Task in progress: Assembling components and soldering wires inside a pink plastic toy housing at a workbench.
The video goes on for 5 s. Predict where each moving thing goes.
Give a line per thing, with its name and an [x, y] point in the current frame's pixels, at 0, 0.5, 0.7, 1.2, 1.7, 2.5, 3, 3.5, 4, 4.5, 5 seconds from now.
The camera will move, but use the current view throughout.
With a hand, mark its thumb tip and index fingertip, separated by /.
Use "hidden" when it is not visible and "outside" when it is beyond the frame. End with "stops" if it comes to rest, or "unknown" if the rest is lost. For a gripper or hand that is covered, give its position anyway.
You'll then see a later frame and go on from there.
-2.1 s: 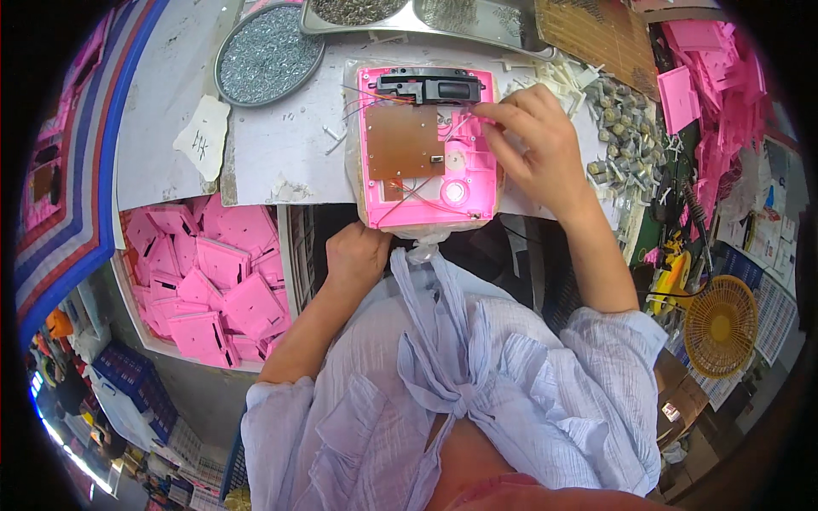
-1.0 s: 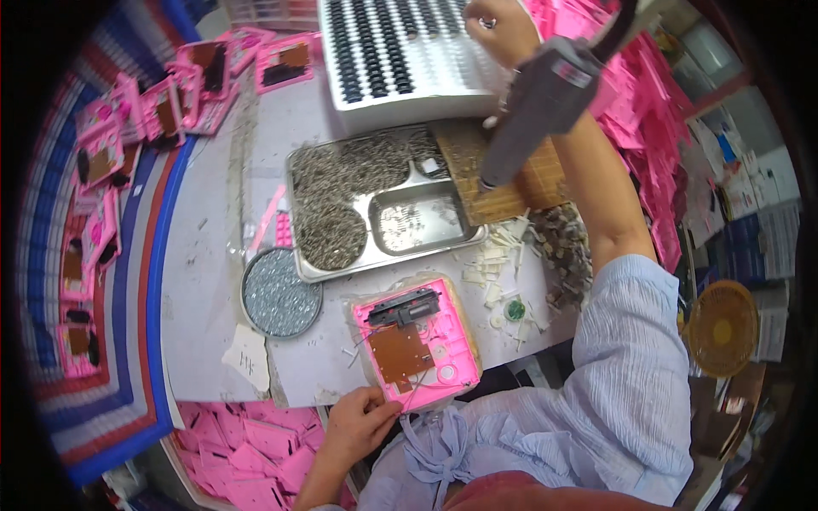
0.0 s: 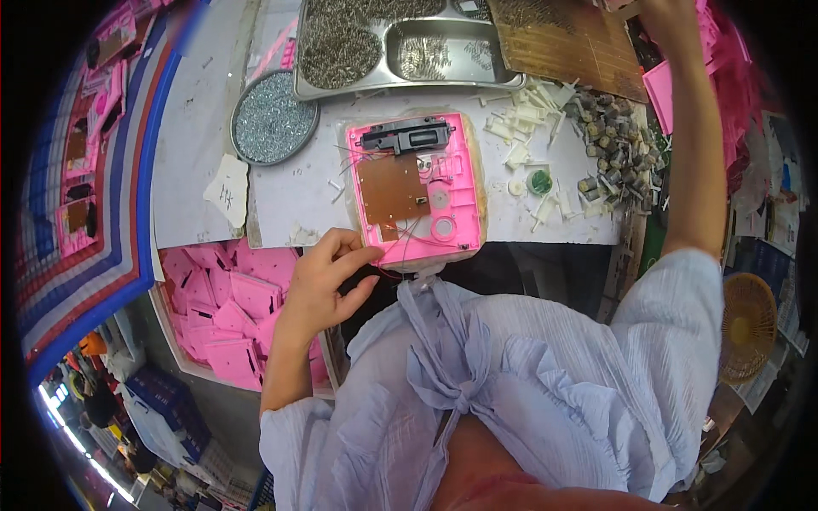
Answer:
small round black speaker: [556, 38] [446, 228] stops
white plastic latch piece: hidden hidden hidden hidden hidden hidden hidden hidden [597, 160] [499, 200] [490, 268]
small metal coil spring: hidden hidden hidden hidden hidden hidden hidden hidden hidden [455, 203] [466, 265]
left hand: [370, 279]/[373, 253] [406, 282]/[390, 255] [395, 272]/[370, 260] [388, 263]/[405, 290] [394, 263]/[411, 280] [385, 267]/[378, 250] [376, 270]/[380, 247] [372, 266]/[380, 235] [473, 63]/[479, 56] [437, 207]/[453, 197] [457, 254]/[463, 224]

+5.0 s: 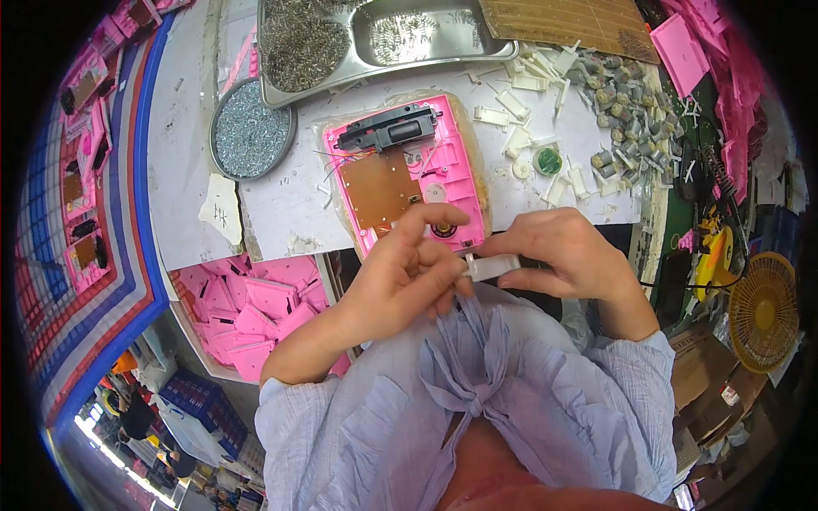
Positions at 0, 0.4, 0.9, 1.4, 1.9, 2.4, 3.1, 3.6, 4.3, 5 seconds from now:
white plastic latch piece: [493, 267] [529, 246] [472, 189] [447, 194] [439, 193] [449, 190] stops
small metal coil spring: [465, 267] [494, 256] [444, 191] [426, 195] stops
small silver motor: hidden hidden hidden hidden hidden [601, 162] [496, 178] [530, 198] [554, 207] [553, 218]
left hand: [454, 256]/[460, 220] [434, 163]/[411, 166] [399, 186]/[394, 180] [409, 185]/[401, 179] [412, 187]/[405, 182] [396, 191]/[383, 161] [501, 194]/[496, 166] [517, 212]/[534, 189] outside outside
right hand: [503, 285]/[486, 248] [527, 262]/[519, 226] [494, 199]/[488, 177] [469, 204]/[458, 183] [459, 203]/[451, 183] [604, 170]/[595, 146] [518, 206]/[530, 183] [546, 218]/[549, 171] [568, 232]/[535, 174] [566, 246]/[534, 187]

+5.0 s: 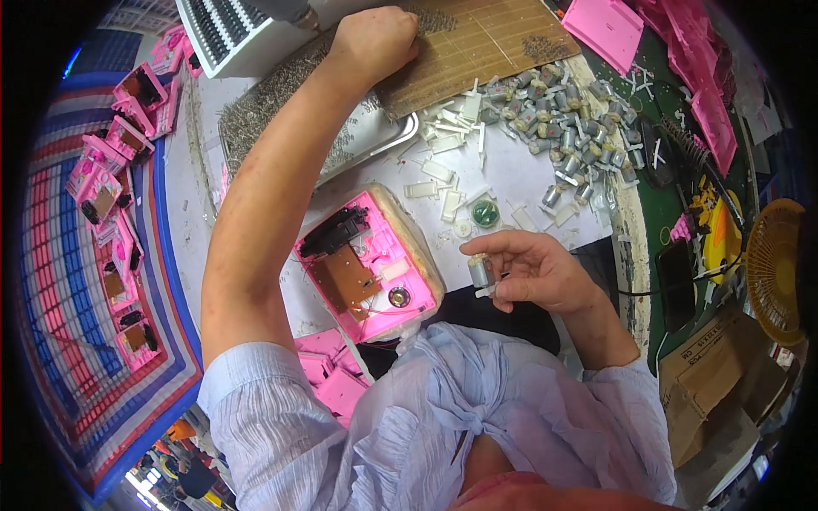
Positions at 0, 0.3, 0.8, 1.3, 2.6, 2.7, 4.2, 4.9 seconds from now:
small silver motor: [481, 272] [511, 233] [495, 204] [422, 290] [403, 312] [404, 312] [394, 237] hidden
thin yellow and blue wire pair: [313, 258] [313, 258] [313, 258] [313, 258] [313, 258] [313, 258] [351, 265] [340, 276]
left hand: [405, 40]/[392, 40] [409, 27]/[396, 23] [407, 275]/[407, 262] [406, 312]/[390, 290] [395, 321]/[382, 317] [395, 321]/[382, 318] [354, 283]/[346, 285] [342, 285]/[333, 278]
right hand: [496, 296]/[459, 248] [521, 260]/[494, 209] [504, 210]/[486, 185] [431, 312]/[404, 271] [422, 321]/[400, 316] [422, 320]/[401, 315] [401, 239]/[393, 224] [357, 262]/[342, 258]

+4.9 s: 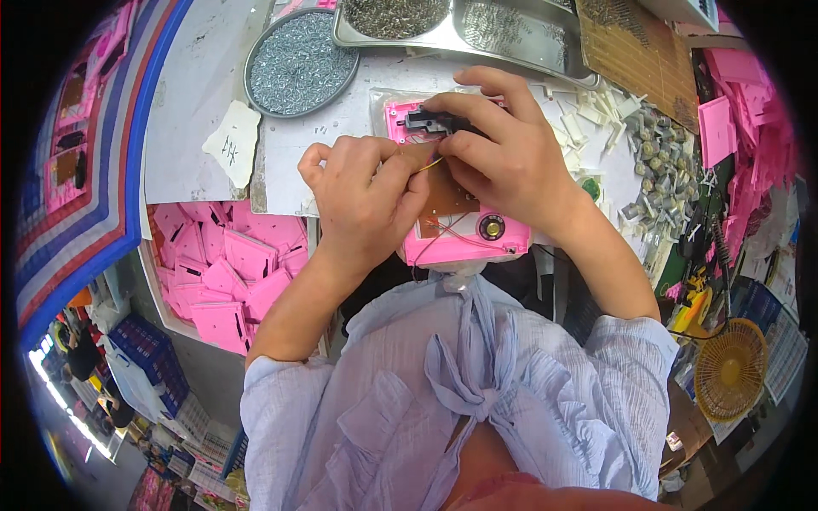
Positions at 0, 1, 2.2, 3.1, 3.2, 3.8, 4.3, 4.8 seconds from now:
black soldering iron: [718, 249] hidden [610, 239] [609, 248] [614, 247] [635, 242] [640, 237] [623, 225]
left hand: [412, 173]/[415, 159] [483, 158]/[486, 151] [489, 171]/[491, 163] [487, 170]/[495, 159] [488, 170]/[495, 158] [489, 172]/[493, 161] [491, 172]/[490, 163] [494, 163]/[494, 154]
right hand: [458, 158]/[454, 144] [623, 201]/[643, 184] [572, 251]/[593, 227] [558, 252]/[587, 239] [562, 251]/[591, 238] [574, 254]/[605, 241] [574, 250]/[604, 238] [558, 235]/[588, 222]

